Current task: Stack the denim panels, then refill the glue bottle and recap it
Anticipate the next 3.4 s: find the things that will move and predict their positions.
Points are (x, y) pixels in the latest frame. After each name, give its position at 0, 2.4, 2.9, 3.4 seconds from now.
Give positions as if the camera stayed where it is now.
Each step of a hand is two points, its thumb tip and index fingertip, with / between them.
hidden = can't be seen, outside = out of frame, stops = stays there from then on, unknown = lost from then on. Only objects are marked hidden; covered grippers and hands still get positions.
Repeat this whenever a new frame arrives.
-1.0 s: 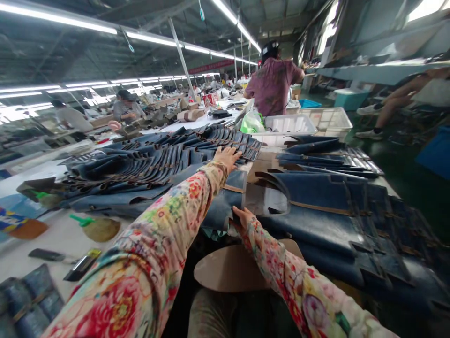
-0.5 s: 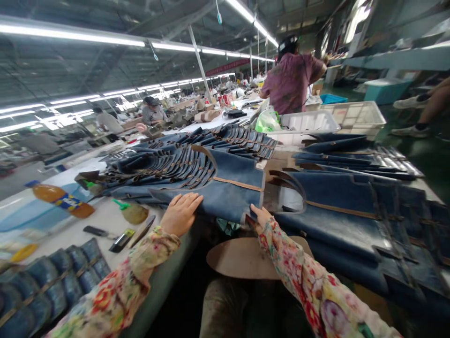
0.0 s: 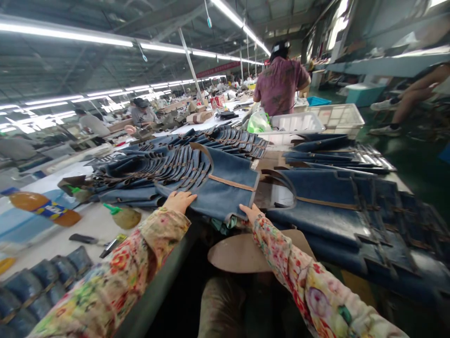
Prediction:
blue denim panel with tan stripe: (320, 204) (224, 162) (230, 186) (224, 184)
left hand: (185, 200)/(198, 194) (243, 96)/(242, 102) (236, 158)/(242, 153) (231, 176)/(228, 172)
right hand: (238, 205)/(241, 204) (242, 194)/(245, 197) unknown

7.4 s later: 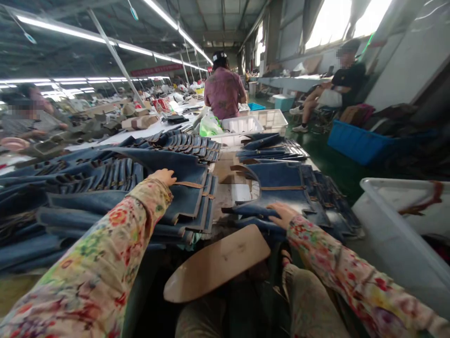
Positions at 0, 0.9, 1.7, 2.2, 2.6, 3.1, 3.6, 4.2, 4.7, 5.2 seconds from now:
blue denim panel with tan stripe: (177, 186) (153, 189) hidden hidden hidden hidden hidden hidden hidden hidden
blue denim panel with tan stripe: (278, 192) (298, 209) (240, 84) (159, 188) (167, 197) (146, 194) (142, 203) (150, 213) stops
blue denim panel with tan stripe: hidden hidden hidden (286, 201) (286, 201) (286, 201) (286, 201) (286, 201) (304, 188) (291, 206)
left hand: (178, 178)/(174, 174) (284, 196)/(287, 182) unknown
right hand: (270, 218)/(266, 210) (313, 188)/(306, 178) (267, 181)/(260, 185) (170, 214)/(171, 217) (177, 219)/(176, 223) (178, 221)/(176, 224) (178, 229)/(180, 232) (316, 236)/(309, 223) (332, 168)/(335, 164) (308, 227)/(299, 225)

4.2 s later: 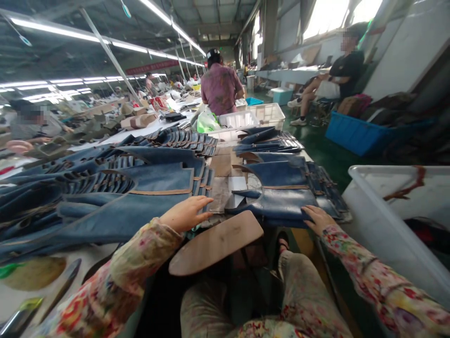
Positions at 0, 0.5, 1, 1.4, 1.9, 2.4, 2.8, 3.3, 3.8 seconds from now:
blue denim panel with tan stripe: (151, 194) (151, 194) (151, 194) (151, 194) (149, 197) (143, 192) (137, 202) (140, 198) (140, 198)
blue denim panel with tan stripe: (279, 191) (292, 176) (281, 192) stops
left hand: (210, 214)/(212, 200) (220, 234)/(223, 215) (179, 246)/(182, 223) (128, 256)/(147, 228) (95, 208)/(117, 194) (82, 200)/(106, 192) (101, 231)/(120, 207) (133, 228)/(136, 210) (255, 223)/(256, 201)
right hand: (306, 220)/(300, 209) (318, 156)/(322, 153) (299, 213)/(291, 211) (287, 217)/(285, 215) (195, 210)/(195, 202) (176, 208)/(173, 205) (175, 214)/(172, 209) (270, 216)/(264, 206) (300, 189)/(295, 188)

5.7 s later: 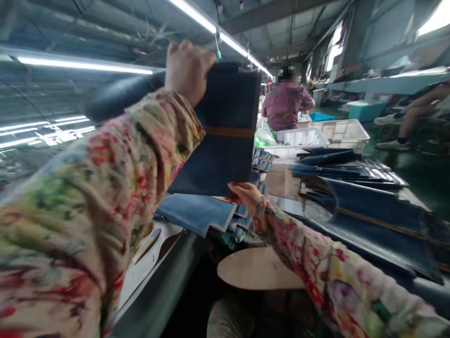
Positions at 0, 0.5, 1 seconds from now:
blue denim panel with tan stripe: (218, 131) (226, 174) (224, 175)
left hand: (207, 66)/(209, 65) (221, 148)/(226, 147) (216, 171)/(220, 168)

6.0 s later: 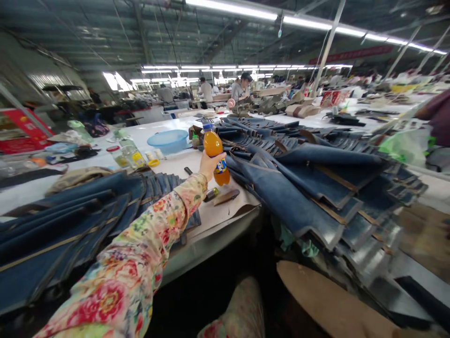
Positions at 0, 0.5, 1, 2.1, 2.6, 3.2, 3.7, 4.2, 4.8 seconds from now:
orange soda bottle with blue cap: (216, 156) (223, 168) stops
left hand: (225, 155)/(217, 149) (229, 183)/(220, 169) outside outside unknown

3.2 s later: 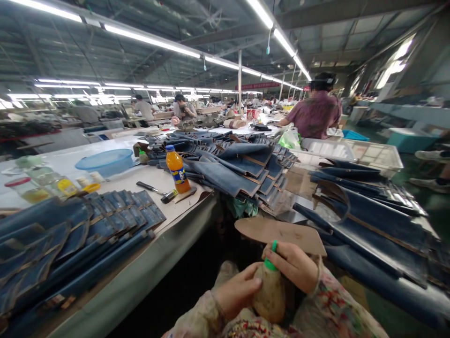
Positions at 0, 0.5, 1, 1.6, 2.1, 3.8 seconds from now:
translucent squeeze glue bottle: (269, 295) (280, 297) (284, 278) (270, 251) (284, 288) (267, 237)
green nozzle cap: (271, 257) (273, 269) (279, 242) (277, 236) hidden (338, 211)
left hand: (262, 283)/(273, 270) (290, 306)/(295, 285) (275, 253)/(299, 275) (283, 259)/(275, 244) (272, 258)/(306, 283) (278, 247)/(271, 228)
right hand: (262, 250)/(265, 264) (264, 259)/(272, 276) (279, 234)/(262, 237) (270, 241)/(272, 240) unknown

